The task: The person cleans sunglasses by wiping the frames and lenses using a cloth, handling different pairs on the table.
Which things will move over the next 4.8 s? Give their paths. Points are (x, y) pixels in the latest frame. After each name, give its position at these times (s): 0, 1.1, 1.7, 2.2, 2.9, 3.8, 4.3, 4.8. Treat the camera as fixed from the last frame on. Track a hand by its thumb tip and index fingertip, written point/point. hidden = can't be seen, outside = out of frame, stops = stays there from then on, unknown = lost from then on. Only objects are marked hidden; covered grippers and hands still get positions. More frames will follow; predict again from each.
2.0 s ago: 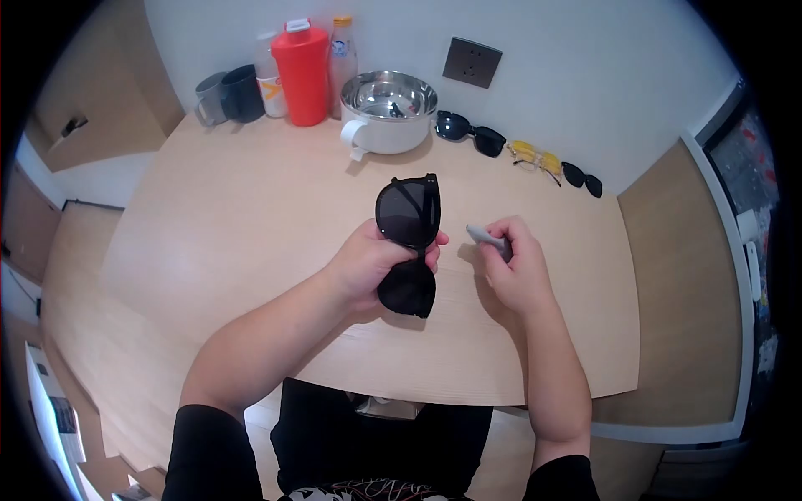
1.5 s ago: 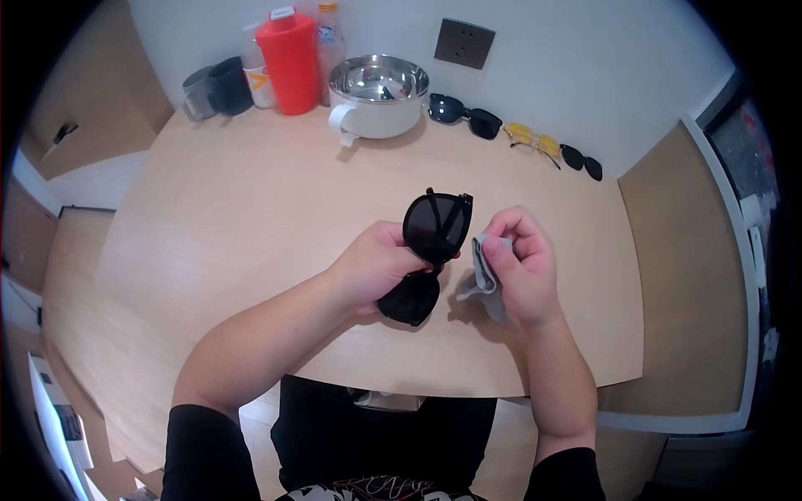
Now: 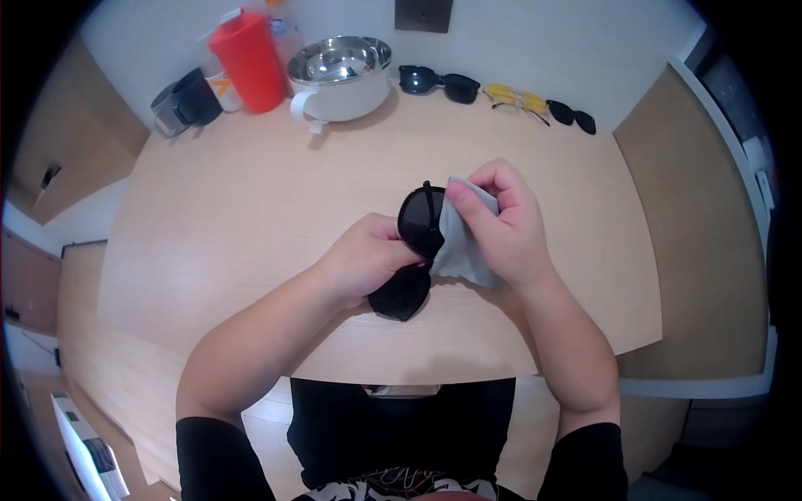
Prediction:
black sunglasses: (419, 254) (417, 260) (414, 268) (421, 248) (410, 249) (404, 231) (395, 217) (390, 217)
gray cleaning cloth: (465, 238) (444, 247) (436, 256) (431, 283) (450, 249) (437, 274) (427, 288) (416, 300)
left hand: (430, 246)/(438, 248) (437, 257)/(447, 255) (439, 257)/(450, 260) (430, 255)/(439, 252) (422, 255)/(439, 242) (412, 224)/(427, 213) (393, 218)/(412, 198) (395, 211)/(410, 198)
right hand: (434, 215)/(462, 182) (425, 213)/(466, 189) (412, 221)/(464, 182) (405, 252)/(454, 175) (435, 201)/(475, 162) (406, 253)/(435, 189) (392, 281)/(414, 196) (389, 299)/(391, 229)

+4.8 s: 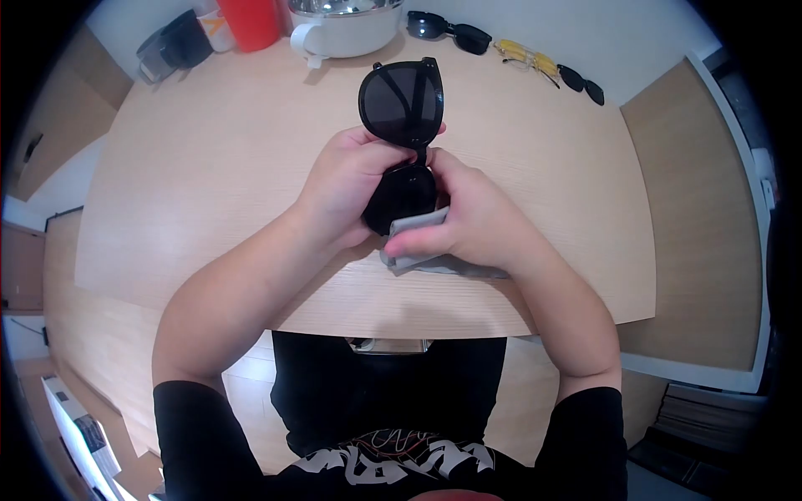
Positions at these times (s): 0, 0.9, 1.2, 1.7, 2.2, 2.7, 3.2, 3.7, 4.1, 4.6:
black sunglasses: (409, 149) (426, 138) (422, 139) (419, 140) (429, 148) (431, 153) (431, 153) (428, 151) (425, 151) (419, 152)
gray cleaning cloth: (429, 245) (417, 239) (418, 243) (423, 242) (428, 232) (432, 227) (432, 230) (429, 232) (423, 248) (420, 248)
left hand: (416, 143)/(434, 131) (352, 96)/(443, 121) (342, 85)/(459, 122) (338, 83)/(455, 118) (340, 81)/(462, 118) (341, 78)/(465, 112) (343, 80)/(468, 117) (332, 83)/(460, 114) (324, 89)/(459, 117) (331, 85)/(452, 116)
right hand: (399, 244)/(403, 167) (376, 221)/(458, 101) (379, 232)/(457, 96) (387, 215)/(461, 99) (395, 207)/(470, 100) (404, 191)/(475, 101) (406, 190)/(474, 104) (397, 204)/(466, 104) (387, 226)/(440, 112) (382, 233)/(421, 127)

